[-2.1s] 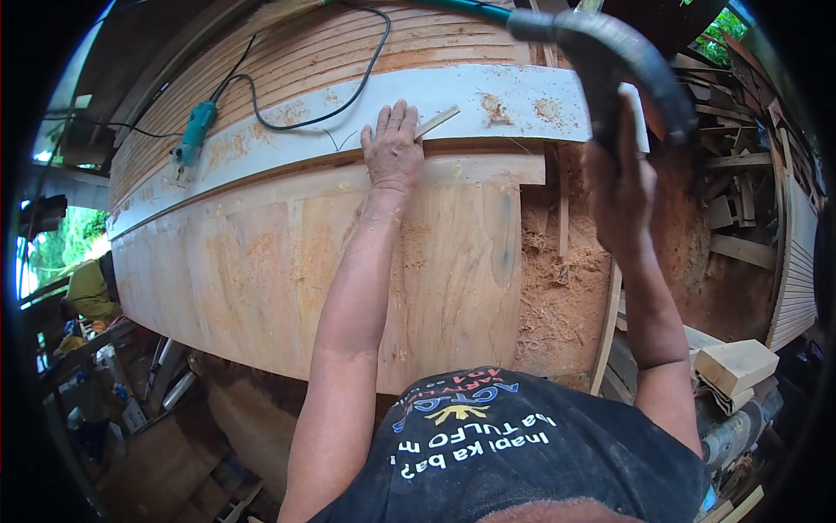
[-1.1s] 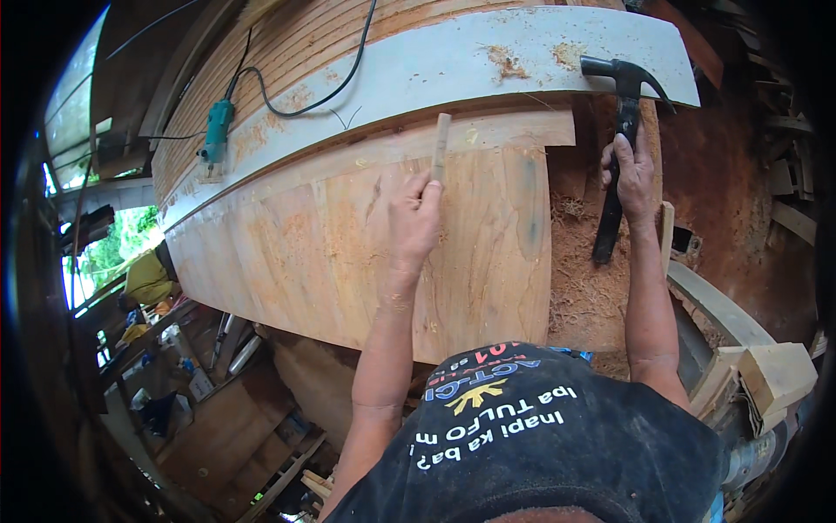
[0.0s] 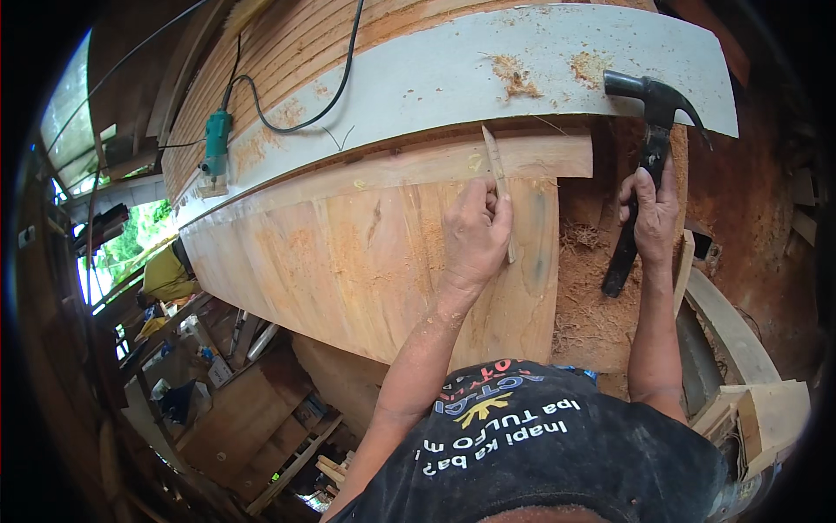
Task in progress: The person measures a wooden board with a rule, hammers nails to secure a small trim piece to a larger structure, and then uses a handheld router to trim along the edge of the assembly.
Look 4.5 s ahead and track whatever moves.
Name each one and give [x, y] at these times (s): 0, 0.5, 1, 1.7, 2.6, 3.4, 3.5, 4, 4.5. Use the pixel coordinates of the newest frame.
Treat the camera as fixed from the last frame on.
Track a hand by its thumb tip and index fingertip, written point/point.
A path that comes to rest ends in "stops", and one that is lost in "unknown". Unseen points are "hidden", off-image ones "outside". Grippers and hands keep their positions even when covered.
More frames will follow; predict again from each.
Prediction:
black claw hammer: [652, 160] [604, 217] [579, 252] [614, 91] [501, 239] [563, 201] [579, 188] [320, 258] [320, 239]
short flat rule: [500, 190] [424, 172] [429, 127] [432, 116] [365, 348] [408, 361] [397, 360] [341, 348] [338, 361]
left hand: [504, 194]/[497, 189] [433, 185]/[427, 178] [421, 145]/[414, 140] [422, 142]/[417, 134] [378, 355]/[377, 353] [422, 373]/[422, 373] [411, 368]/[411, 368] [342, 350]/[344, 350] [337, 360]/[340, 359]
right hand: [641, 168]/[652, 138] [602, 237]/[595, 180] [584, 258]/[555, 223] [592, 112]/[580, 59] [471, 228]/[482, 221] [536, 167]/[546, 150] [546, 153]/[560, 144] [302, 252]/[303, 231] [302, 236]/[311, 213]

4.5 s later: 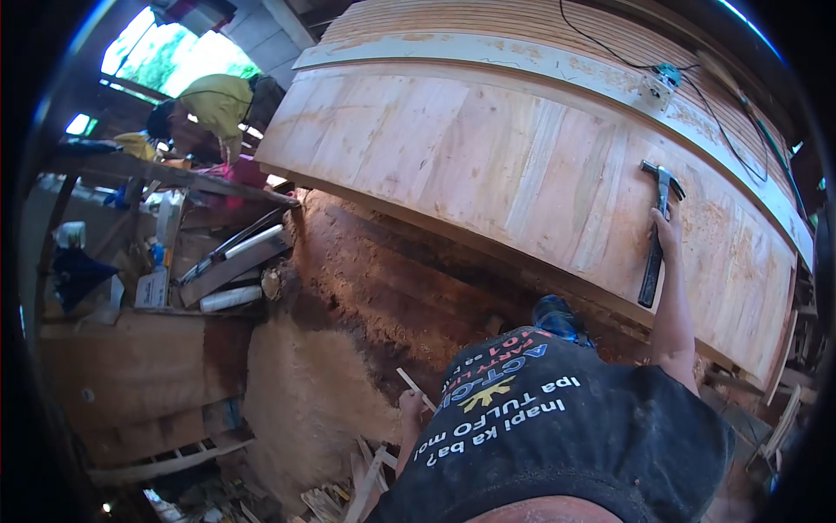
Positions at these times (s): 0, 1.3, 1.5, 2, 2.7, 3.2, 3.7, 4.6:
black claw hammer: [660, 222] [466, 159] [476, 155] [457, 148] [361, 132] [358, 134] [356, 134] [351, 95]
short flat rule: [417, 390] [313, 288] [291, 294] [256, 225] [287, 107] [304, 92] [306, 91] [291, 87]
left hand: [420, 388]/[420, 388] [314, 289]/[316, 289] [294, 294]/[296, 293] [257, 228]/[259, 227] [282, 114]/[281, 115] [299, 97]/[298, 99] [300, 97]/[301, 98] [295, 90]/[293, 91]
right hand: [653, 206]/[661, 198] [457, 152]/[467, 139] [464, 144]/[479, 128] [443, 136]/[459, 126] [355, 137]/[363, 127] [351, 140]/[360, 129] [350, 140]/[359, 129] [348, 98]/[356, 91]

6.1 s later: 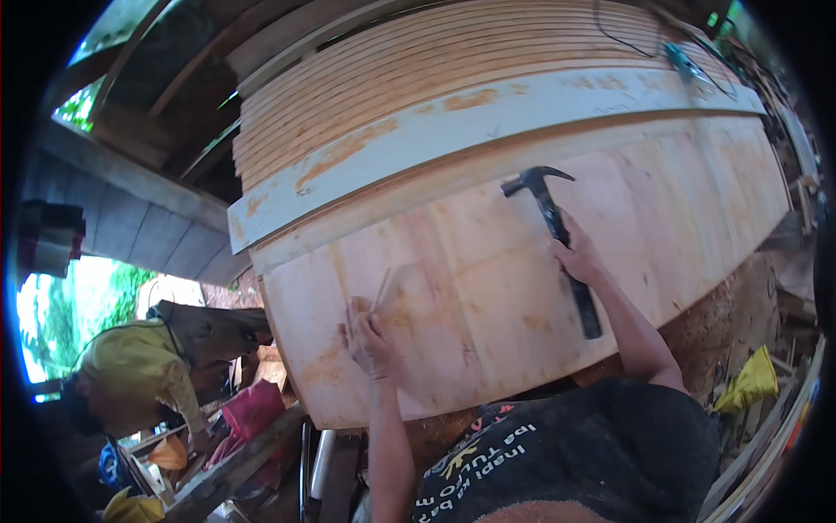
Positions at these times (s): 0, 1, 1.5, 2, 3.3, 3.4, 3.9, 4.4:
black claw hammer: [560, 239] [673, 179] [667, 128] [672, 118] [752, 323] [756, 319] [777, 263] [779, 201]
short flat rule: [380, 294] [517, 152] [526, 132] [528, 131] [677, 150] [675, 149] [658, 155] [724, 150]
left hand: [374, 315]/[370, 310] [511, 172]/[495, 157] [522, 146]/[516, 142] [524, 145]/[517, 140] [677, 155]/[666, 142] [676, 154]/[667, 143] [661, 158]/[652, 155] [728, 161]/[723, 160]
right hand: [547, 238]/[550, 204] [666, 169]/[671, 142] [663, 121]/[666, 94] [665, 111]/[670, 85] [749, 324]/[748, 318] [755, 316]/[754, 310] [776, 262]/[776, 254] [780, 205]/[778, 195]

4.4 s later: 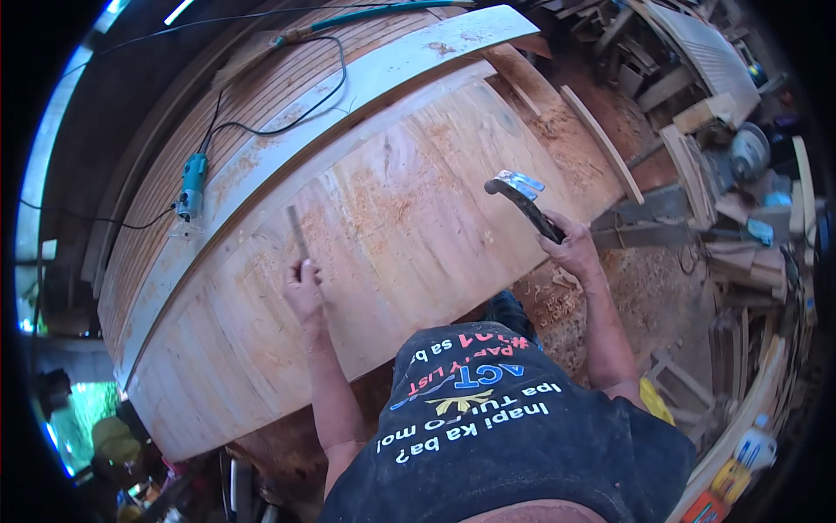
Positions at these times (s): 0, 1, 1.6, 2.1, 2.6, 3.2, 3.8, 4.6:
black claw hammer: [545, 225] [559, 199] [555, 145] [534, 119] [533, 125] [509, 91] [502, 87] [539, 157]
short flat rule: [299, 242] [451, 118] [454, 116] [456, 113] [457, 114] [377, 59] [381, 50] [429, 95]
left hand: [306, 257]/[307, 256] [451, 116]/[448, 123] [459, 117]/[454, 122] [462, 114]/[458, 119] [461, 117]/[457, 122] [378, 68]/[373, 68] [382, 62]/[378, 63] [429, 105]/[426, 108]
right hand: [543, 236]/[544, 210] [558, 205]/[542, 174] [559, 148]/[547, 140] [543, 120]/[531, 110] [541, 125]/[533, 117] [517, 88]/[506, 83] [514, 88]/[504, 84] [534, 166]/[524, 162]

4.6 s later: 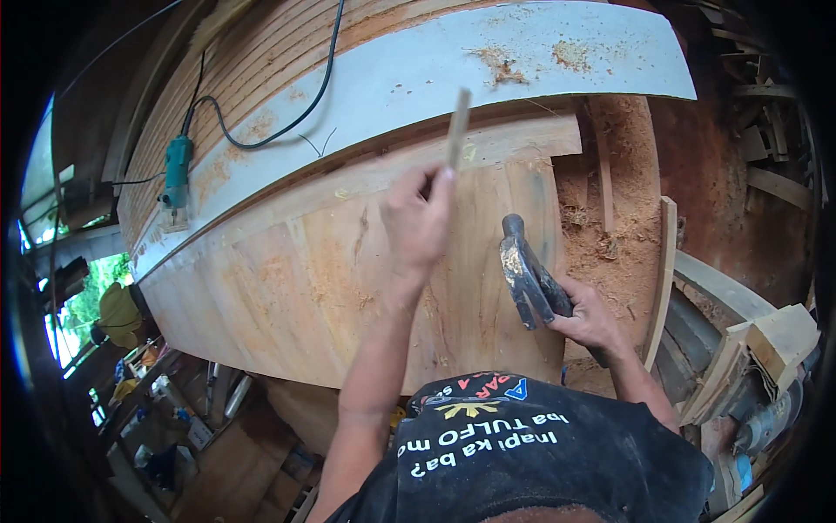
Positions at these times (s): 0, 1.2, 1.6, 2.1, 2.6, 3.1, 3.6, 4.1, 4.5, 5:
black claw hammer: [558, 301] [541, 305] [626, 224] [671, 224] [682, 115] [674, 133] [573, 79] [544, 200] [410, 273] [373, 273]
short flat rule: [455, 144] [483, 163] [379, 77] [359, 58] [367, 53] [363, 54] [365, 47] [361, 117] [264, 316] [273, 318]
left hand: [445, 168]/[441, 165] [490, 186]/[481, 193] [375, 105]/[371, 100] [364, 68]/[352, 69] [375, 66]/[363, 67] [372, 63]/[360, 64] [374, 62]/[365, 64] [355, 127]/[352, 127] [274, 310]/[270, 311] [282, 306]/[276, 307]
right hand: [540, 315]/[540, 290] [542, 325]/[537, 304] [602, 245]/[604, 219] [664, 237]/[669, 217] [694, 153]/[680, 134] [673, 162]/[672, 134] [587, 98]/[601, 81] [522, 189]/[519, 173] [408, 282]/[391, 248] [376, 281]/[376, 251]

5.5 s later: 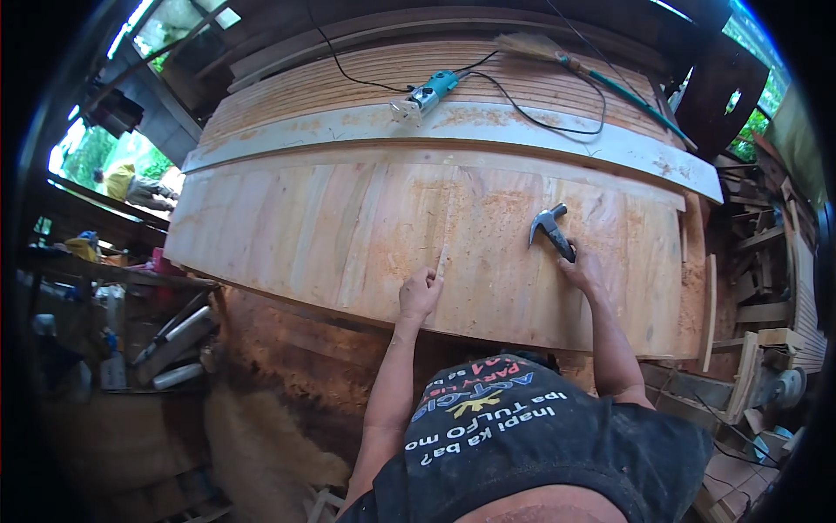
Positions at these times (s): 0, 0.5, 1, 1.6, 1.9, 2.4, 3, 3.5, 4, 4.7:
black claw hammer: [564, 248] [540, 185] [546, 132] stops
short flat rule: [439, 265] [456, 177] [460, 123] [469, 123] stops
teal handheld router: [427, 95] [427, 95] [427, 95] [427, 95] [427, 95] [427, 95] [427, 95] [427, 95] [440, 97] [259, 187]
left hand: [437, 278]/[432, 275] [455, 172]/[456, 168] [464, 135]/[460, 132] [342, 350]/[324, 344] [314, 349]/[299, 340] [327, 245]/[309, 232] [322, 234]/[304, 217] [324, 232]/[305, 217] [328, 230]/[310, 213] [275, 220]/[279, 207]
right hand: [560, 257]/[568, 239] [531, 187]/[531, 173] [547, 131]/[548, 123] [529, 210]/[536, 196] [531, 199]/[547, 184] [542, 206]/[555, 193] [503, 130]/[515, 124] [432, 82]/[454, 92] [437, 85]/[447, 88] [270, 194]/[288, 137]

